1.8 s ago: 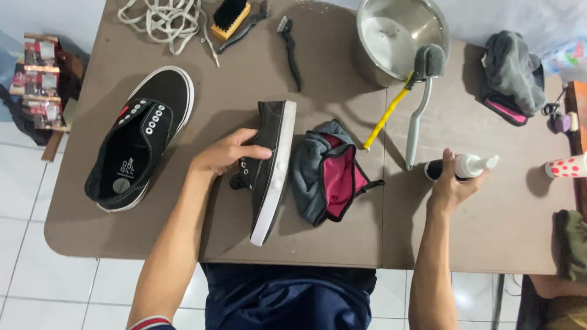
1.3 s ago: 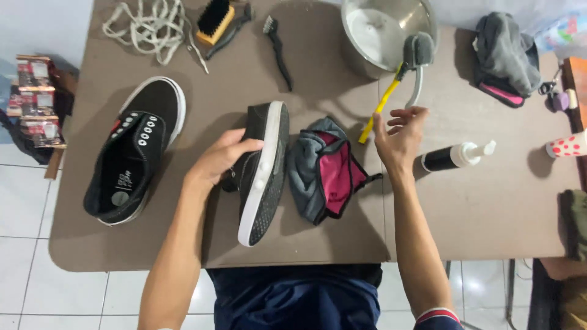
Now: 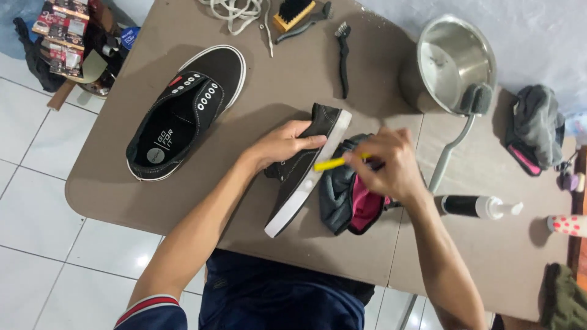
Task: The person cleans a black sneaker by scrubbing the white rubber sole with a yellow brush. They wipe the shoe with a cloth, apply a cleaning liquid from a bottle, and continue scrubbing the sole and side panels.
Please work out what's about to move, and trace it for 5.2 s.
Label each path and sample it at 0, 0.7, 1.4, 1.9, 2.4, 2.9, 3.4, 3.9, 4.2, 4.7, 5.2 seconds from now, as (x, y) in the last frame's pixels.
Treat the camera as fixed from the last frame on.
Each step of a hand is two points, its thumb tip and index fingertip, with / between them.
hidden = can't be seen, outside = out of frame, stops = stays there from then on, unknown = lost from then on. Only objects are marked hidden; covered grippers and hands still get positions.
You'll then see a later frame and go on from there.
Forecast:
yellow brush: (353, 159) (346, 172) (343, 186) (347, 185) (416, 172) (399, 203) (329, 242) (419, 179) (444, 135) (443, 66) (466, 56)
grey and pink cloth: (353, 191) (353, 191) (353, 191) (353, 191) (353, 191) (370, 183) (363, 178) (376, 181) stops
right hand: (343, 156)/(355, 163) (332, 173)/(347, 179) (330, 185)/(347, 190) (336, 183)/(349, 189) (384, 174)/(408, 166) (384, 170)/(380, 161) (314, 206)/(311, 199) (414, 189)/(428, 165) (452, 154)/(450, 142) (448, 71)/(453, 64) (469, 76)/(468, 53)

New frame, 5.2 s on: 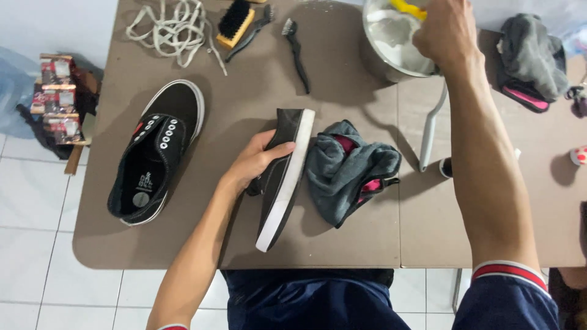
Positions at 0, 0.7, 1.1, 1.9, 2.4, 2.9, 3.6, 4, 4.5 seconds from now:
yellow brush: (420, 14) (375, 157) (377, 161) (377, 161) (377, 161) (377, 161) (377, 161) (376, 158) (324, 161)
black and white pump bottle: (475, 164) (475, 164) (475, 164) (325, 204) (321, 202) (322, 192) (470, 187) stops
left hand: (294, 145)/(296, 145) (296, 146)/(294, 146) (296, 149)/(296, 152) (299, 150)/(300, 149) (299, 151)/(298, 150) (299, 152)/(299, 149) (284, 147)/(277, 151) (291, 149)/(286, 152) (291, 153)/(291, 158)
right hand: (428, 33)/(422, 9) (383, 172)/(374, 157) (478, 165)/(550, 171) (314, 206)/(299, 187) (306, 208)/(299, 184) (306, 199)/(302, 171) (463, 167)/(531, 184) (374, 161)/(376, 157) (319, 161)/(320, 158)

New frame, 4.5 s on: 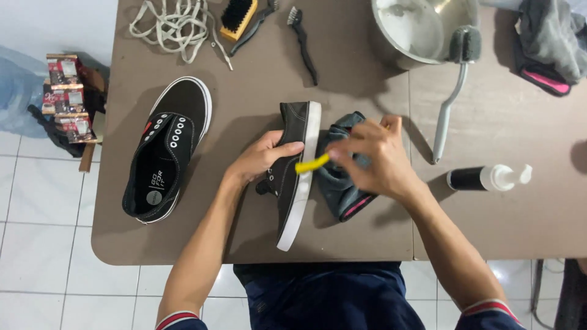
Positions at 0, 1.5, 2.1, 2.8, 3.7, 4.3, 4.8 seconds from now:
yellow brush: (336, 156) (338, 164) (343, 157) (346, 159) (333, 163) (342, 142) (331, 161)
left hand: (300, 148)/(301, 152) (314, 138)/(301, 155) (308, 135)/(292, 157) (305, 136)/(289, 157) (300, 135)/(286, 157) stops
right hand: (330, 156)/(331, 152) (317, 169)/(336, 171) (315, 160)/(341, 166) (310, 164)/(342, 170) (301, 168)/(329, 178) (310, 139)/(337, 153) (301, 162)/(327, 174)

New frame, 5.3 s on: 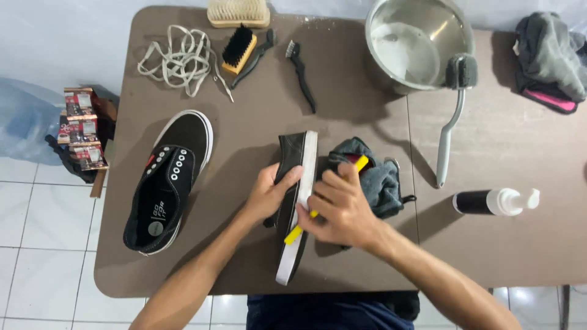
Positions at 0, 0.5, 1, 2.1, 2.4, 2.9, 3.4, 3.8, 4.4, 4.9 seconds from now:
yellow brush: (326, 201) (329, 190) (339, 177) (334, 191) (337, 197) (343, 195) (346, 197) (348, 193) (330, 200) (336, 195)
right hand: (298, 204)/(317, 214) (303, 194)/(322, 203) (312, 180)/(331, 193) (307, 197)/(327, 209) (311, 198)/(330, 214) (308, 197)/(332, 213) (316, 199)/(338, 216) (317, 193)/(337, 209) (300, 202)/(320, 218) (309, 194)/(329, 212)

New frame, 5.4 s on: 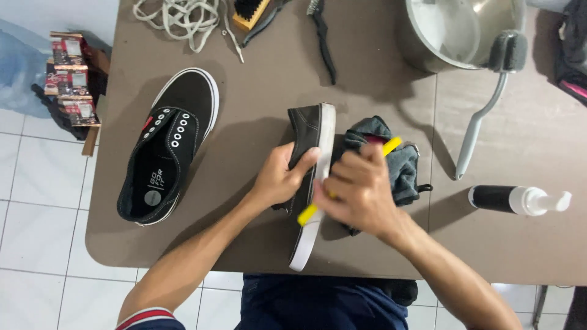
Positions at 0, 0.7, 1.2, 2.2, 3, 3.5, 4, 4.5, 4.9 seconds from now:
yellow brush: (349, 182) (363, 168) (360, 169) (359, 183) (352, 178) (344, 187) (366, 171) (361, 163) (348, 189)
right hand: (313, 181)/(336, 196) (336, 160)/(357, 183) (331, 162)/(349, 185) (325, 181)/(350, 199) (313, 185)/(339, 194) (306, 191)/(333, 203) (333, 166)/(355, 186) (322, 167)/(346, 183) (309, 192)/(334, 205)

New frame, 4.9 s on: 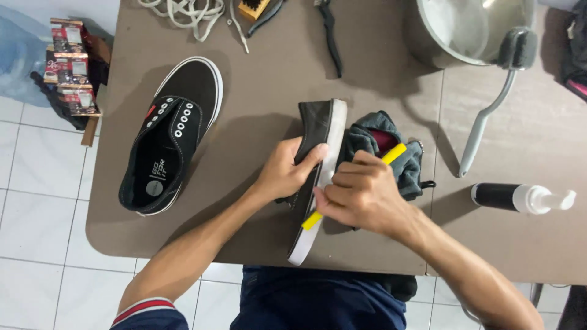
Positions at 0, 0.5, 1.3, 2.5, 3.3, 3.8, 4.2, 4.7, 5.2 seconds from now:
yellow brush: (354, 186) (362, 178) (365, 162) (357, 181) (356, 183) (355, 175) (361, 161) (362, 166) (351, 178)
right hand: (314, 189)/(339, 202) (327, 179)/(349, 194) (324, 163)/(351, 178) (324, 184)/(346, 201) (323, 189)/(345, 204) (315, 183)/(341, 195) (321, 171)/(346, 179) (326, 177)/(351, 188) (314, 185)/(337, 198)

